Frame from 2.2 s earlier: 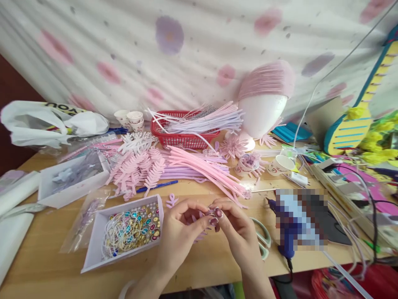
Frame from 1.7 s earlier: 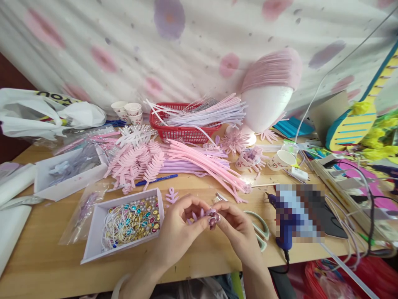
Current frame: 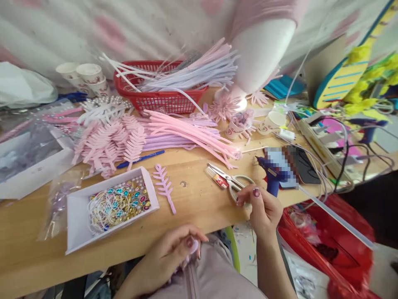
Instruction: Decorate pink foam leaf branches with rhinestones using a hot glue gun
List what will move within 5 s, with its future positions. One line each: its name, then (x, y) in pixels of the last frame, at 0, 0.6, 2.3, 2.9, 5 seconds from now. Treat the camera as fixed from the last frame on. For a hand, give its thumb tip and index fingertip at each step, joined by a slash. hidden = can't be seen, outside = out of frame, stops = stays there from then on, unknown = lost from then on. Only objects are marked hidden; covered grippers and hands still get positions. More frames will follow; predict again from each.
lilac-pink foam leaf branch: (188, 252) (174, 269) (189, 204) (186, 204) (90, 246)
blue hot glue gun: (274, 174) (274, 174) hidden (240, 215) (268, 177)
left hand: (194, 238)/(204, 247) (177, 262)/(193, 241) (188, 220)/(190, 221) (189, 220)/(188, 221) (97, 273)/(116, 252)
right hand: (255, 191)/(240, 203) (245, 220)/(246, 240) unknown

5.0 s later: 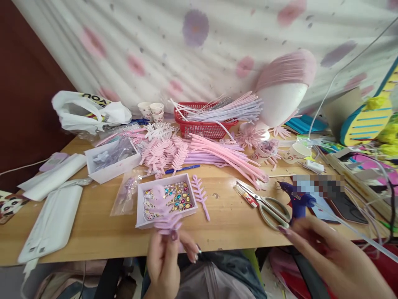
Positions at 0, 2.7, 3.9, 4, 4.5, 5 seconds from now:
lilac-pink foam leaf branch: (165, 214) (174, 205) (210, 208) (209, 206) (217, 207) (214, 211)
blue hot glue gun: (298, 199) (298, 199) (298, 199) (299, 197) (312, 237) (265, 225)
left hand: (175, 231)/(177, 227) (182, 219)/(183, 223) (213, 219)/(212, 221) (213, 216)/(211, 223) (221, 217)/(219, 223) (217, 220)/(220, 222)
right hand: (278, 227)/(288, 237) outside (292, 208)/(303, 215) (285, 197)/(292, 206) (300, 234)/(280, 227) (252, 226)/(259, 230)

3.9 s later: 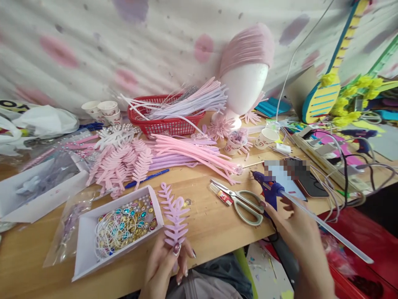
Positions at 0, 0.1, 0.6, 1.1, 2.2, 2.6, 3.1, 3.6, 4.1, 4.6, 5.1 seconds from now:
lilac-pink foam leaf branch: (176, 224) (175, 221) (185, 220) (181, 226) (185, 231) (184, 232) (182, 231) (182, 231) (184, 231) (183, 229) (182, 228)
blue hot glue gun: (269, 189) (270, 187) (279, 245) (231, 240) (234, 241) (234, 244) (233, 243) (230, 246) (238, 242) (260, 222) (280, 186)
left hand: (177, 240)/(181, 237) (176, 237)/(179, 241) (187, 234)/(190, 237) (181, 240)/(190, 235) (184, 248)/(191, 247) (184, 248)/(192, 254) (182, 247)/(186, 259) (183, 247)/(187, 261) (184, 249)/(188, 262) (182, 242)/(192, 243) (184, 243)/(191, 241)
right hand: (264, 200)/(275, 203) (256, 190)/(265, 196) (266, 247)/(249, 233) (216, 246)/(227, 244) (213, 244)/(230, 249) (214, 249)/(227, 249) (213, 248)/(228, 251) (210, 253)/(227, 253) (218, 248)/(228, 248) (245, 225)/(240, 229) (270, 180)/(265, 189)

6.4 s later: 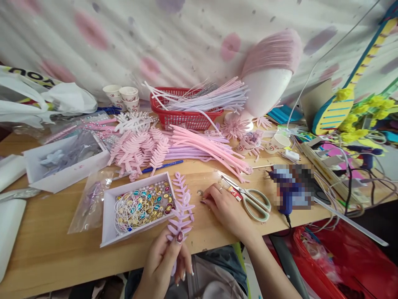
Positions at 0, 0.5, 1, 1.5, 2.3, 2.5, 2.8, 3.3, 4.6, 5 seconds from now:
lilac-pink foam leaf branch: (180, 218) (183, 216) (185, 217) (199, 226) (205, 234) (207, 235) (208, 237) (210, 237) (197, 221) (196, 217)
pink gold-rimmed rhinestone: (202, 200) (206, 210) (205, 208) (212, 215) (218, 219) (218, 221) (220, 223) (221, 223) (206, 203) (205, 202)
left hand: (183, 230)/(190, 228) (185, 229)/(190, 234) (188, 229)/(192, 237) (196, 242)/(199, 258) (196, 250)/(211, 242) (195, 252)/(211, 246) (195, 253)/(211, 248) (196, 253)/(209, 254) (200, 236)/(197, 250) (199, 232)/(196, 248)
right hand: (207, 198)/(205, 200) (211, 208)/(206, 210) (209, 204)/(209, 208) (215, 214)/(216, 216) (221, 218)/(226, 217) (220, 220)/(223, 207) (221, 225)/(217, 215) (221, 223)/(221, 218) (268, 249)/(274, 256) (264, 186)/(258, 186)

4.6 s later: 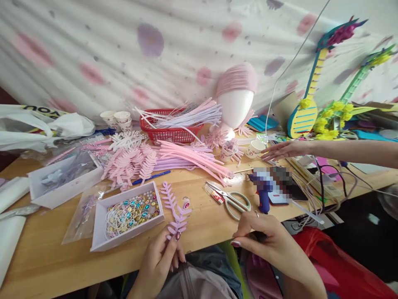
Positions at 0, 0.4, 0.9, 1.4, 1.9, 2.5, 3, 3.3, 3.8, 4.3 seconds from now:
lilac-pink foam leaf branch: (178, 222) (178, 218) (179, 218) (179, 218) (137, 236) (176, 226) (181, 226) (184, 226) (185, 232) (183, 231)
pink gold-rimmed rhinestone: (186, 205) (185, 204) (187, 203) (186, 202) (144, 216) (186, 210) (193, 212) (196, 214) hidden hidden
left hand: (179, 233)/(179, 249) (178, 230)/(179, 248) (177, 228)/(182, 238) (177, 227)/(183, 237) (132, 252)/(149, 251) (170, 237)/(175, 256) (172, 242)/(176, 258) (171, 243)/(183, 242) (170, 250)/(178, 259) (178, 237)/(188, 238)
right hand: (232, 236)/(240, 243) (238, 186)/(235, 187) (222, 171)/(224, 169) (225, 173)/(228, 171) (156, 193)/(154, 197) (194, 207)/(190, 199) (197, 211)/(194, 203) (197, 211)/(194, 207) (199, 217)/(198, 215) (197, 219)/(198, 219)

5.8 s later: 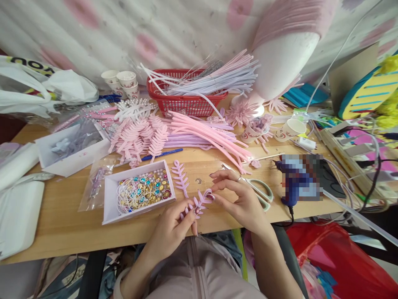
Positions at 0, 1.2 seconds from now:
pink gold-rimmed rhinestone: (210, 197) (200, 179)
left hand: (196, 209)/(197, 219) (198, 209)/(197, 204)
right hand: (211, 195)/(212, 195) (228, 187)/(228, 192)

